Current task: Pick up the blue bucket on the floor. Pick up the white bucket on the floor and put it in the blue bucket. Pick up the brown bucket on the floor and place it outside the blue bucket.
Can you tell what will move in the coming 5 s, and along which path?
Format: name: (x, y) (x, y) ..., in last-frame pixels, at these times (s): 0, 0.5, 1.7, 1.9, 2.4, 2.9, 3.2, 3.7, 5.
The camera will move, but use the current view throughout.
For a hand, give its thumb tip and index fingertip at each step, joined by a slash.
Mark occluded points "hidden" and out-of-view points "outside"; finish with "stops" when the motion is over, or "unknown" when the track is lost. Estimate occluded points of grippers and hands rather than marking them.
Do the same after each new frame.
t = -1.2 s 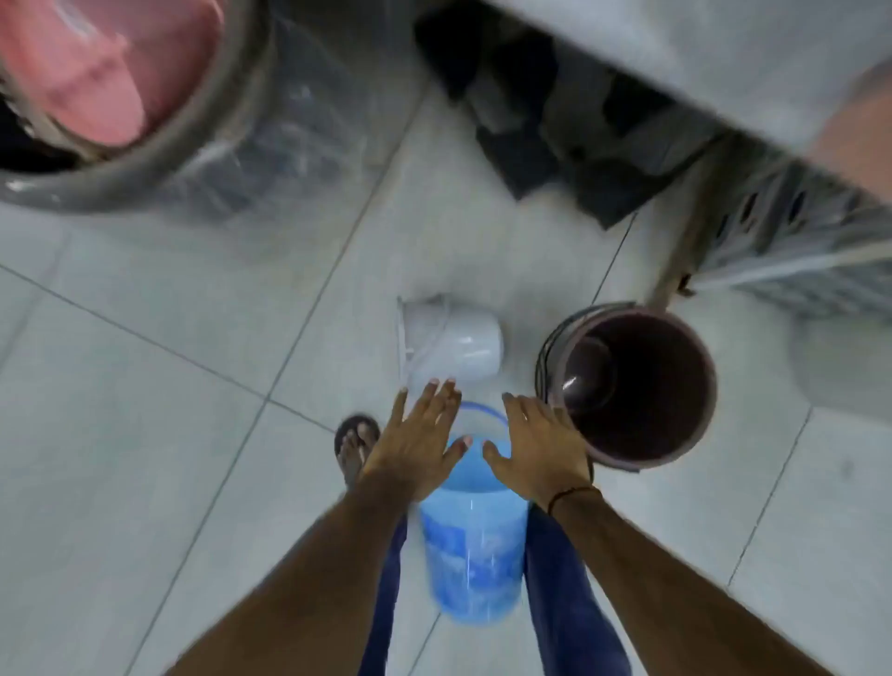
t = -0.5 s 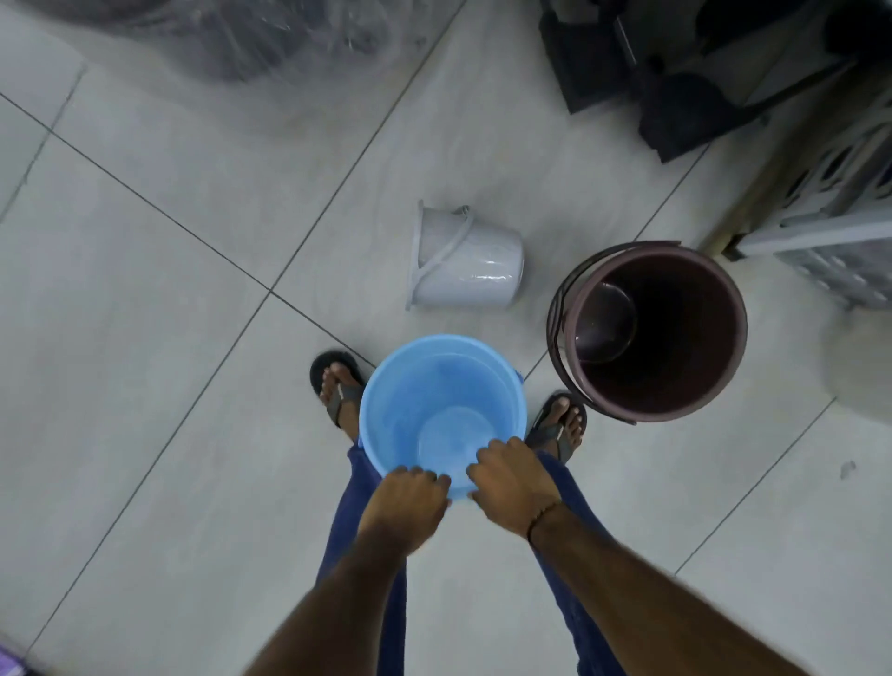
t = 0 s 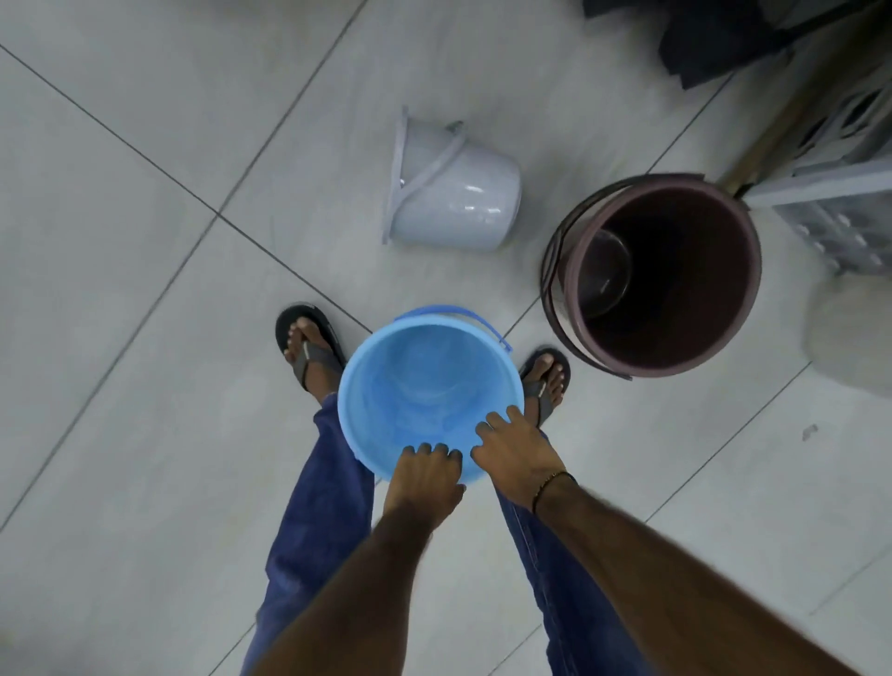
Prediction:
blue plastic bucket: (431, 394) (440, 406) (440, 406) (440, 406) (440, 406) (440, 406) (440, 406) (440, 399) (668, 297)
small white bucket: (452, 185) (436, 172) (401, 223) (403, 225) (409, 233) (427, 440) (436, 417) (433, 406) (663, 293)
left hand: (457, 481)/(445, 464) (392, 228)/(374, 219) (373, 258)/(357, 229) (331, 237)/(324, 235) (234, 255)/(263, 257) (320, 503)/(333, 498) (375, 465)/(344, 455) (372, 442)/(340, 433) (636, 280)/(596, 253)
right hand: (498, 456)/(491, 452) (427, 211)/(404, 179) (449, 241)/(461, 200) (446, 222)/(453, 210) (543, 241)/(539, 235) (521, 454)/(516, 444) (496, 428)/(503, 413) (486, 400)/(513, 385) (768, 314)/(792, 319)

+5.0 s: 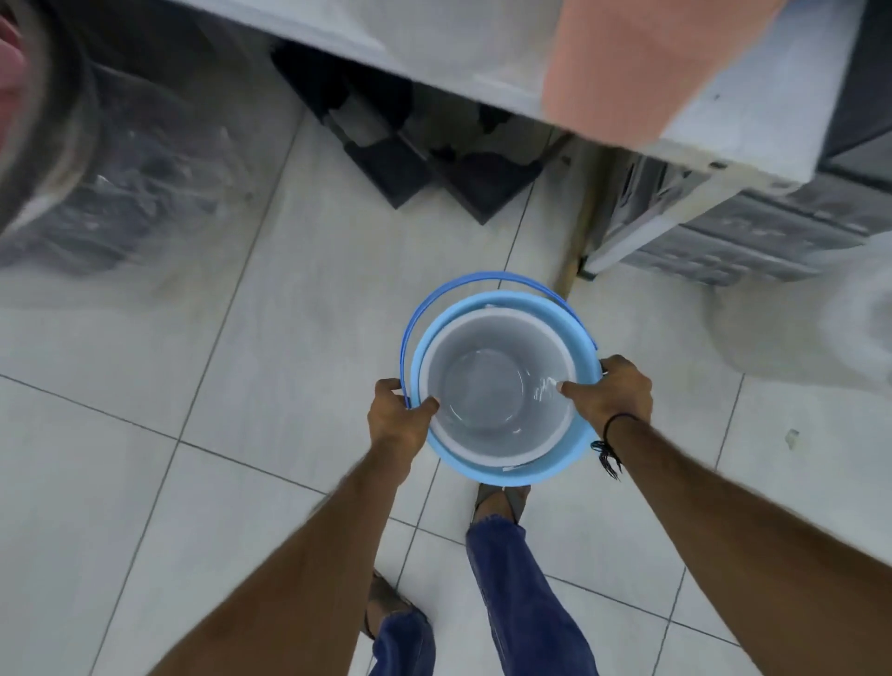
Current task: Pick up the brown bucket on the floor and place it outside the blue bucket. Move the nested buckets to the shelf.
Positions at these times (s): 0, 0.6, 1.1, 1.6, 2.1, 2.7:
blue plastic bucket: (505, 387) (509, 380) (455, 417) outside hidden hidden
small white bucket: (496, 387) (501, 385) (444, 431) hidden hidden hidden
dark brown bucket: (507, 369) (507, 369) (384, 348) outside hidden hidden
left hand: (436, 399)/(405, 387) (467, 413)/(446, 430) (396, 474)/(384, 472) unknown
right hand: (561, 384)/(591, 377) (553, 384)/(582, 377) (506, 439)/(536, 422) unknown

